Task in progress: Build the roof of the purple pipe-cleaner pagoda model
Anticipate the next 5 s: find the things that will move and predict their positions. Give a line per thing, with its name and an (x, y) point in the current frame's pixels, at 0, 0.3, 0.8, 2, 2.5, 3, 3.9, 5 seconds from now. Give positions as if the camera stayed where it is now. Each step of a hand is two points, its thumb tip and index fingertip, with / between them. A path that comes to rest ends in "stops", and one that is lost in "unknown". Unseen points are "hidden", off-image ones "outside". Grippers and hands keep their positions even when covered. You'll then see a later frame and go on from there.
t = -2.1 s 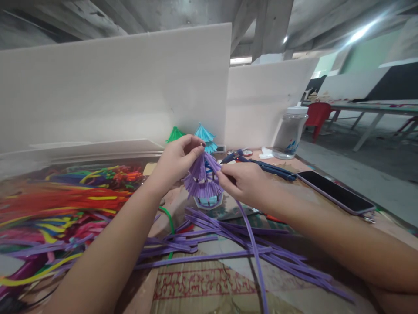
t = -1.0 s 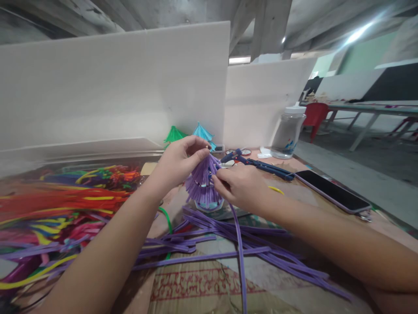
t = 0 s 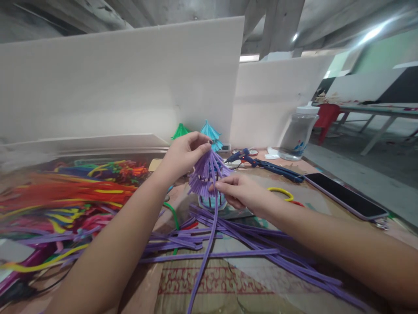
long purple pipe cleaner: (214, 231) (209, 232) (210, 234) (220, 239) (221, 237) (219, 239) (213, 230) (211, 230)
left hand: (211, 146)/(211, 144) (213, 146)/(212, 145) (212, 147)/(213, 145) (218, 157)/(216, 150) (217, 156)/(216, 149) (216, 157)/(216, 149) (219, 159)/(217, 155) (212, 158)/(215, 153)
right hand: (213, 184)/(213, 195) (214, 181)/(221, 194) (216, 184)/(217, 195) (214, 184)/(215, 197) (215, 185)/(214, 198) (214, 184)/(214, 197) (221, 155)/(217, 156) (227, 157)/(228, 157)

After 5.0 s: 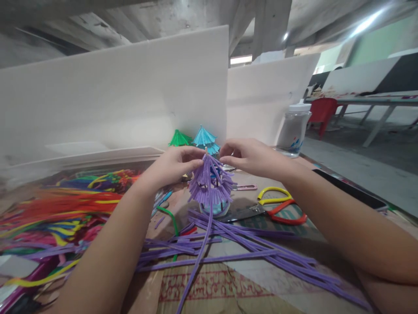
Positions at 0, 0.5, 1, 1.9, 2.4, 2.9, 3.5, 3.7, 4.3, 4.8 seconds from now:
purple pipe-cleaner pagoda: (211, 186) (213, 187) (213, 187) (209, 177) (205, 173) (206, 174) (205, 176) (206, 179) (204, 179) (206, 184)
long purple pipe cleaner: (208, 234) (218, 233) (222, 234) (220, 226) (219, 219) (220, 220) (218, 227) (219, 231) (213, 232) (198, 230)
left hand: (205, 162)/(209, 157) (210, 166)/(212, 162) (209, 159)/(211, 151) (207, 153)/(206, 153) (199, 149)/(202, 145) (202, 151)/(205, 146) (202, 148)/(203, 148) (203, 149)/(204, 149) (200, 147)/(202, 149) (207, 155)/(206, 154)
right hand: (220, 160)/(221, 160) (213, 160)/(219, 162) (219, 148)/(220, 151) (225, 142)/(225, 144) (226, 143)/(225, 145) (226, 145)/(225, 147) (234, 168)/(236, 172) (235, 171)/(240, 177) (256, 175)/(257, 175) (266, 174)/(268, 175)

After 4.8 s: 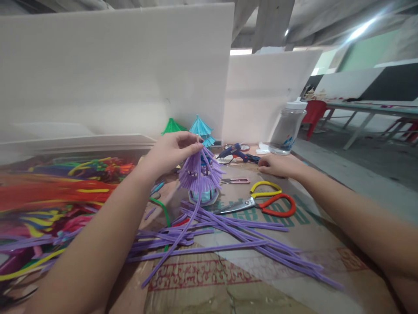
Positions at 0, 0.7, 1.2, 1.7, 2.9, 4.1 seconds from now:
left hand: (203, 146)/(202, 145) (203, 150)/(202, 146) (204, 148)/(203, 147) (202, 146)/(202, 145) (201, 152)/(205, 144) (209, 164)/(216, 141)
right hand: (259, 169)/(261, 170) (255, 169)/(256, 169) (253, 169)/(254, 168) (250, 181)/(248, 178) (264, 196)/(253, 189) (218, 171)/(220, 171)

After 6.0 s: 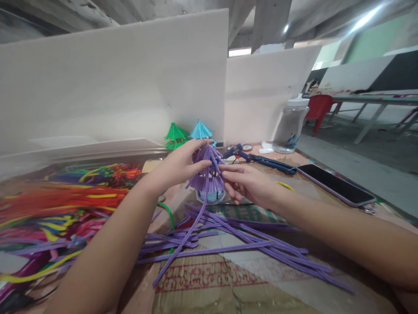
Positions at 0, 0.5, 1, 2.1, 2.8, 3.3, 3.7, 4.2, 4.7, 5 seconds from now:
long purple pipe cleaner: (197, 221) (198, 219) (199, 218) (203, 224) (202, 226) (201, 227) (191, 236) stops
scissors with red and yellow handles: (266, 199) (260, 200) (260, 198) hidden (248, 181) (248, 181) (246, 184) (255, 165) (261, 153) (264, 156)
left hand: (212, 162)/(214, 143) (192, 135)/(195, 143) (198, 141)/(200, 143) (216, 149)/(218, 146) (215, 150)/(217, 147) (213, 149)/(214, 146) (203, 142)/(207, 142) (194, 137)/(197, 139) (178, 176)/(181, 167) (192, 195)/(189, 189)
right hand: (221, 173)/(211, 171) (269, 200)/(268, 199) (280, 199)/(262, 196) unknown

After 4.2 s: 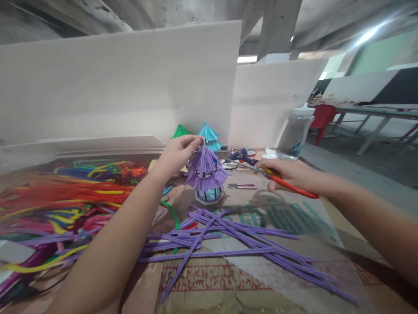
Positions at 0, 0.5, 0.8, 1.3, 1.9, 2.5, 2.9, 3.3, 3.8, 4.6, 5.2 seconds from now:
purple pipe-cleaner pagoda: (207, 174) (206, 175) (207, 175) (214, 169) (221, 169) (220, 170) (222, 171) (223, 171) (222, 170) (224, 173) (224, 175)
scissors with red and yellow handles: (261, 170) (265, 159) (268, 161) (270, 162) (272, 163) (265, 181) (265, 182) (265, 183) (263, 183) (263, 188) (260, 187)
left hand: (202, 140)/(204, 142) (184, 176)/(187, 168) (196, 197)/(193, 190) (206, 184)/(208, 183) (205, 181)/(205, 187) (203, 183)/(207, 182) (204, 184)/(206, 186) (204, 184)/(206, 186) (203, 184)/(205, 187) (203, 187)/(207, 187) (203, 188)/(208, 185)
right hand: (262, 186)/(253, 170) (266, 172)/(256, 156) (273, 172)/(261, 155) (274, 174)/(261, 157) (266, 177)/(261, 167) (270, 191)/(263, 190) unknown

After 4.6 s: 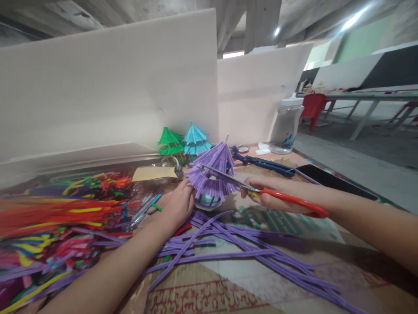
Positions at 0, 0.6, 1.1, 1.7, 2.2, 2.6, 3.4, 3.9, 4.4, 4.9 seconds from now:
purple pipe-cleaner pagoda: (214, 174) (214, 176) (218, 178) (217, 178) (211, 174) (209, 174) (211, 176) (212, 176) (212, 176) (204, 171)
scissors with red and yellow handles: (252, 189) (250, 188) (250, 190) (250, 191) (255, 194) (259, 184) (258, 186) (256, 187) (254, 187) (256, 202)
right hand: (259, 200)/(245, 198) (250, 203)/(250, 200) (255, 204)/(248, 201) (251, 206)/(251, 202) (263, 214)/(253, 205) (266, 195)/(256, 196) (264, 195)/(252, 199) (265, 198)/(252, 198) (256, 201)/(250, 200) (269, 211)/(257, 204)

